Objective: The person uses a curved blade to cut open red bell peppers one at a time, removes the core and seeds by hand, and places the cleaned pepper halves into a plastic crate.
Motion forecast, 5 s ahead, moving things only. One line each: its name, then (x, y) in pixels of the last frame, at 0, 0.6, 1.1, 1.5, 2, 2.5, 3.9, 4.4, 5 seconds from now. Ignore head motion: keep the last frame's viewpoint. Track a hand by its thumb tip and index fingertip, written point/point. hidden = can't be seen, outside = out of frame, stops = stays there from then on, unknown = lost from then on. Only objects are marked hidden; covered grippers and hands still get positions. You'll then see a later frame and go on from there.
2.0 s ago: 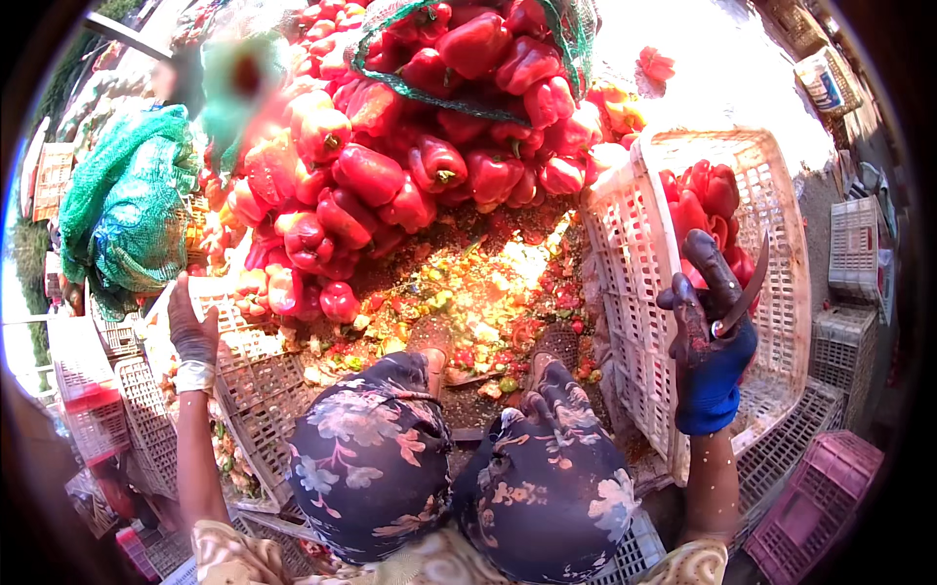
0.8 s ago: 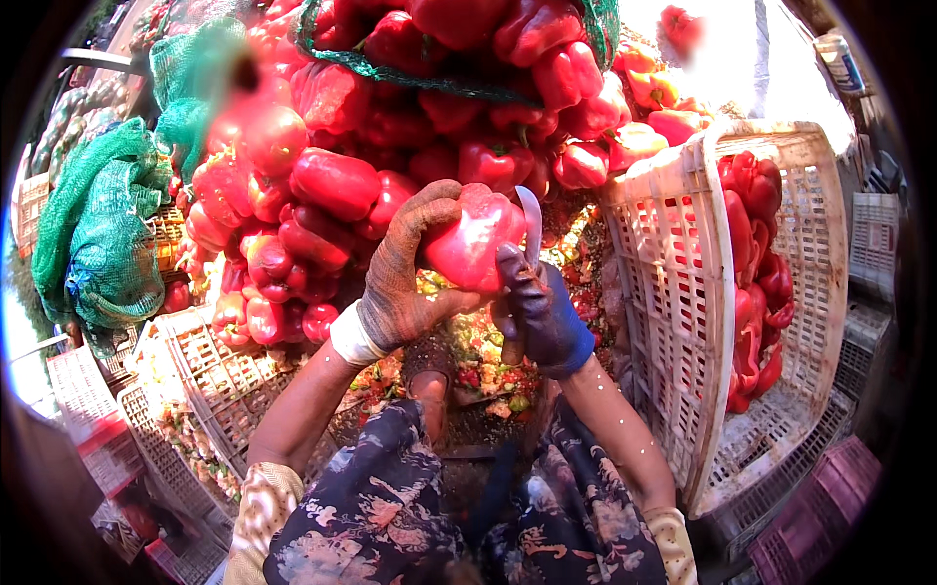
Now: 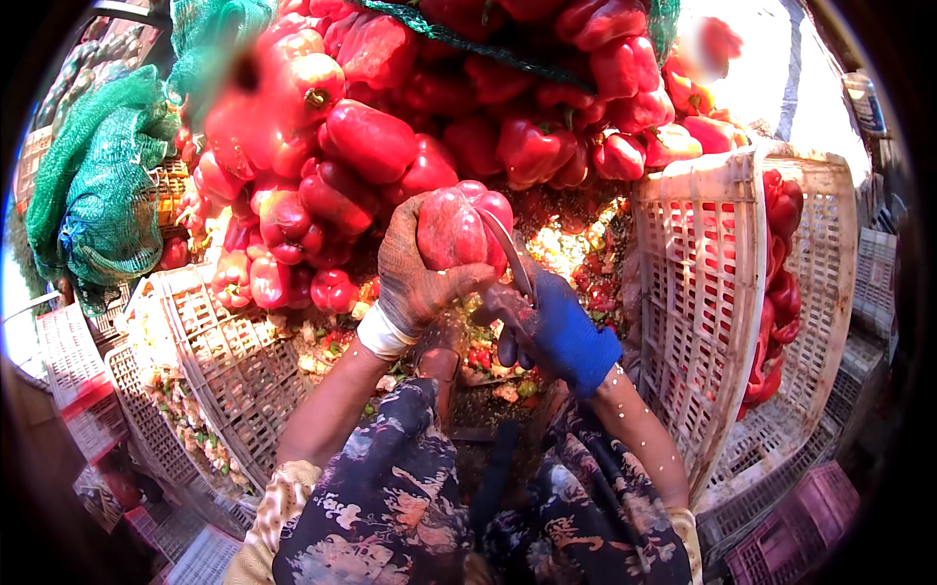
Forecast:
curved knife: (511, 256) (520, 238) (546, 255) (567, 269) (528, 317) (551, 322) (741, 463) (724, 426) (652, 308)
red bell pepper: (464, 228) (467, 236) (488, 268) (497, 305) (472, 272) (492, 330) hidden hidden hidden
left hand: (498, 279)/(448, 195) (455, 263)/(458, 195) (507, 306)/(483, 233) (445, 314)/(502, 265) (437, 263)/(445, 228) (504, 303)/(483, 257) (147, 369)/(135, 360) (336, 191)/(360, 135) (379, 165)/(386, 83)
right hand: (485, 293)/(494, 237) (467, 308)/(509, 205) (493, 340)/(503, 270) (534, 332)/(526, 343) (477, 352)/(499, 264) (501, 326)/(518, 257) (735, 456)/(756, 441) (670, 408)/(693, 375) (598, 317)/(594, 284)

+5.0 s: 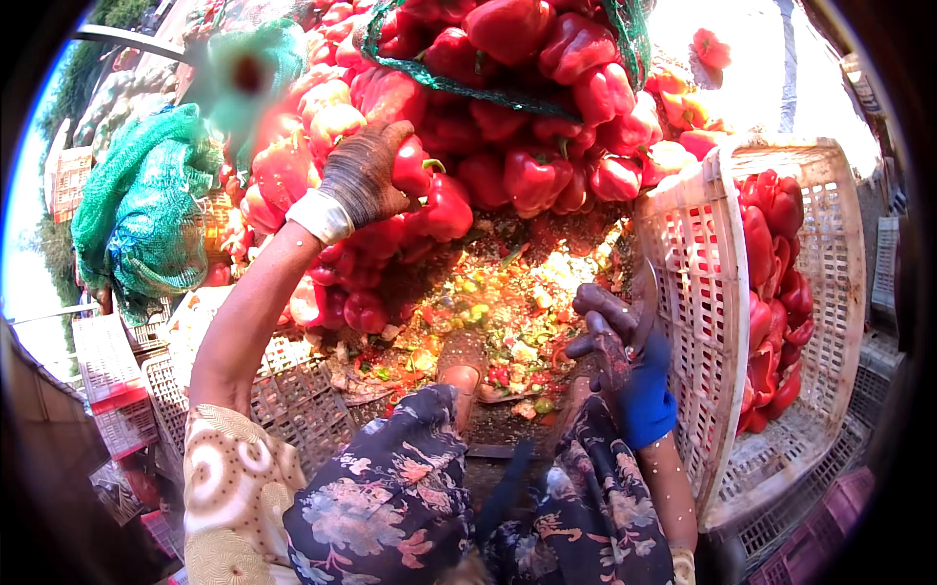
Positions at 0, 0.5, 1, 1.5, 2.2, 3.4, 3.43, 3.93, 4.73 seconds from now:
curved knife: (646, 310) (559, 264) (597, 273) (591, 280) (581, 297) (581, 301) (585, 303) (591, 307) (607, 308)
long red bell pepper with green stem: (404, 165) (519, 220) (491, 212) (530, 285) (547, 313) (524, 305) (529, 306) (541, 325) (551, 315)
left hand: (409, 198)/(411, 127) (545, 285)/(488, 176) (476, 211)/(472, 176) (537, 306)/(523, 252) (528, 323)/(546, 253) (527, 332)/(519, 297) (527, 334)/(519, 298) (514, 340)/(499, 320) (480, 332)/(478, 306)
right hand: (594, 320)/(592, 291) (525, 297)/(518, 290) (540, 293)/(554, 249) (538, 328)/(542, 303) (533, 338)/(551, 329) (538, 341)/(546, 307) (541, 341)/(546, 309) (550, 347)/(544, 334) (565, 339)/(575, 320)

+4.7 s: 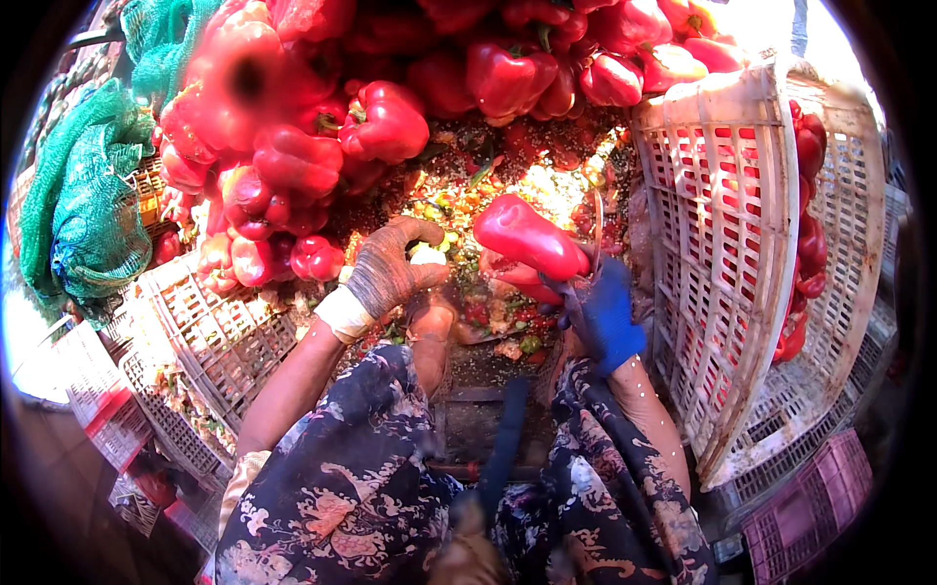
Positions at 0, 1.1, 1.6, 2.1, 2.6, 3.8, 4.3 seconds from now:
curved knife: (597, 237) (548, 256) (524, 264) (540, 251) (562, 234) (775, 414) (777, 356)
long red bell pepper with green stem: (529, 249) (499, 288) (480, 278) (504, 287) (510, 303) (799, 394) hidden
left hand: (442, 273)/(437, 240) (483, 287)/(495, 230) (452, 231)/(456, 219) (488, 271)/(489, 238) (516, 258)/(511, 185) (802, 409)/(842, 358) (390, 232)/(386, 189)
right hand: (547, 277)/(558, 251) (511, 302)/(525, 288) (526, 327)/(533, 296) (519, 306)/(533, 209) (535, 310)/(530, 230) (763, 425)/(798, 407) (766, 370)/(768, 358)

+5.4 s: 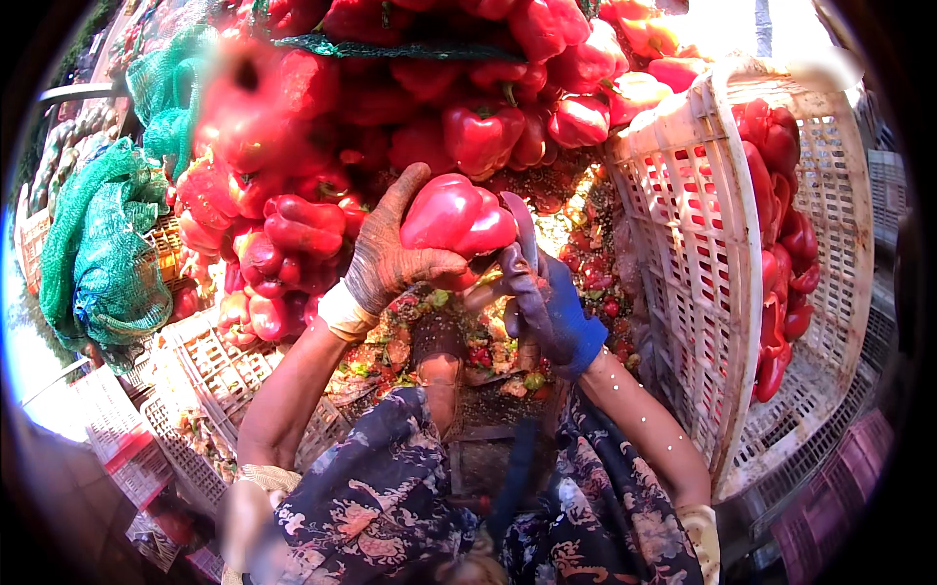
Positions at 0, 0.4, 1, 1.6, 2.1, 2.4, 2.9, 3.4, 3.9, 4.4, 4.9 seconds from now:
curved knife: (524, 234) (551, 224) (501, 290) (501, 298) (512, 284) (532, 285) (558, 256) (528, 280) (510, 273) (558, 268) (552, 258)
squat red bell pepper with dark stem: (457, 219) (468, 251) (458, 252) (454, 252) (462, 272) (475, 287) (470, 284) (472, 262) (474, 241) (453, 209) (501, 286)
left hand: (461, 262)/(421, 168) (453, 270)/(463, 205) (458, 272)/(441, 211) (470, 284)/(415, 214) (466, 285)/(449, 236) (468, 290)/(475, 249) (475, 305)/(446, 240) (497, 310)/(427, 222) (505, 271)/(428, 203) (449, 222)/(407, 180) (508, 353)/(468, 238)
right hand: (507, 261)/(510, 220) (524, 255)/(522, 205) (512, 317)/(505, 299) (502, 327)/(506, 323) (557, 296)/(542, 252) (550, 307)/(541, 261) (552, 282)/(561, 239) (505, 306)/(503, 277) (480, 296)/(487, 288) (509, 302)/(522, 258) (516, 312)/(523, 237)

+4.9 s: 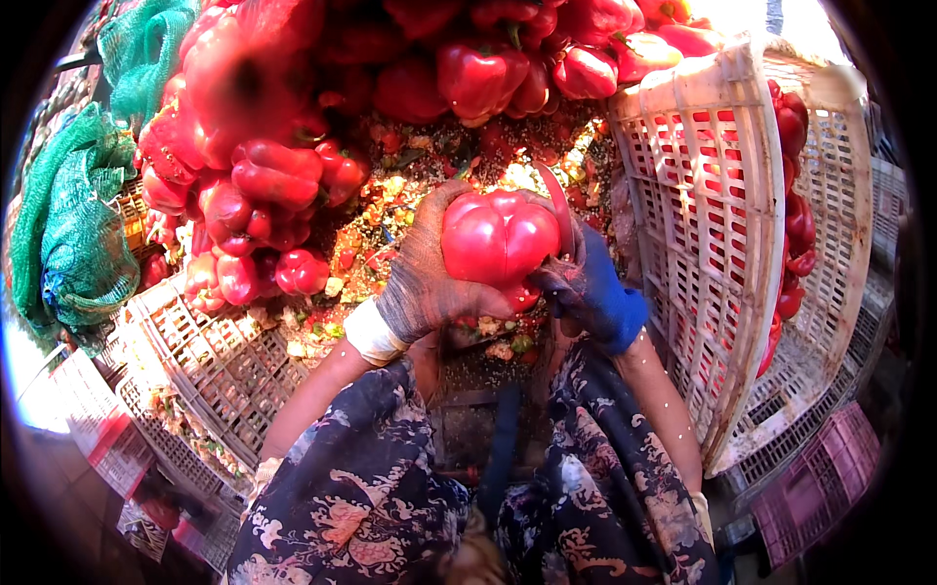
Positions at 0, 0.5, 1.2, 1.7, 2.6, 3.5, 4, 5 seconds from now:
curved knife: (559, 212) (568, 225) (616, 210) (591, 245) (617, 244) (899, 296) (784, 198) (679, 316)
squat red bell pepper with dark stem: (501, 241) (496, 274) (529, 235) (505, 240) (536, 258) (862, 252) (784, 178) (852, 206)
left hand: (510, 316)/(462, 187) (501, 324)/(471, 223) (392, 211)/(460, 200) (491, 256)/(507, 234) (445, 277)/(448, 222) (500, 287)/(501, 254) (504, 261)/(512, 222) (554, 285)/(555, 249)
right hand: (518, 270)/(526, 188) (526, 280)/(523, 254) (559, 267)/(558, 234) (507, 283)/(532, 220) (548, 290)/(577, 229) (856, 271)/(885, 255) (788, 209)/(797, 186) (638, 352)/(666, 276)

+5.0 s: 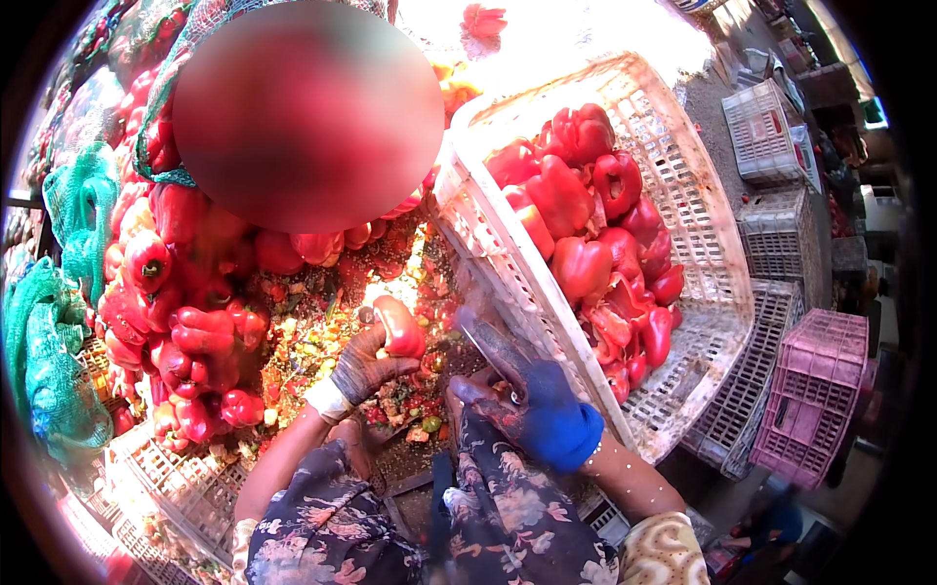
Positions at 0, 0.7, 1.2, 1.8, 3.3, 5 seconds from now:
curved knife: (490, 355) (612, 269) (610, 171) (621, 142) (255, 271) (320, 307)
lobed red bell pepper: (202, 331) (202, 331) (202, 331) (202, 331) (212, 288) (274, 314)
left hand: (419, 367)/(414, 340) (439, 388)/(447, 352) (399, 354)/(398, 349) (342, 350)/(344, 353) (246, 314)/(199, 282) (278, 321)/(270, 287)
right hand: (463, 393)/(468, 330) (568, 328)/(545, 288) (593, 158)/(597, 157) (605, 161)/(601, 137) (245, 290)/(243, 293) (297, 350)/(295, 295)

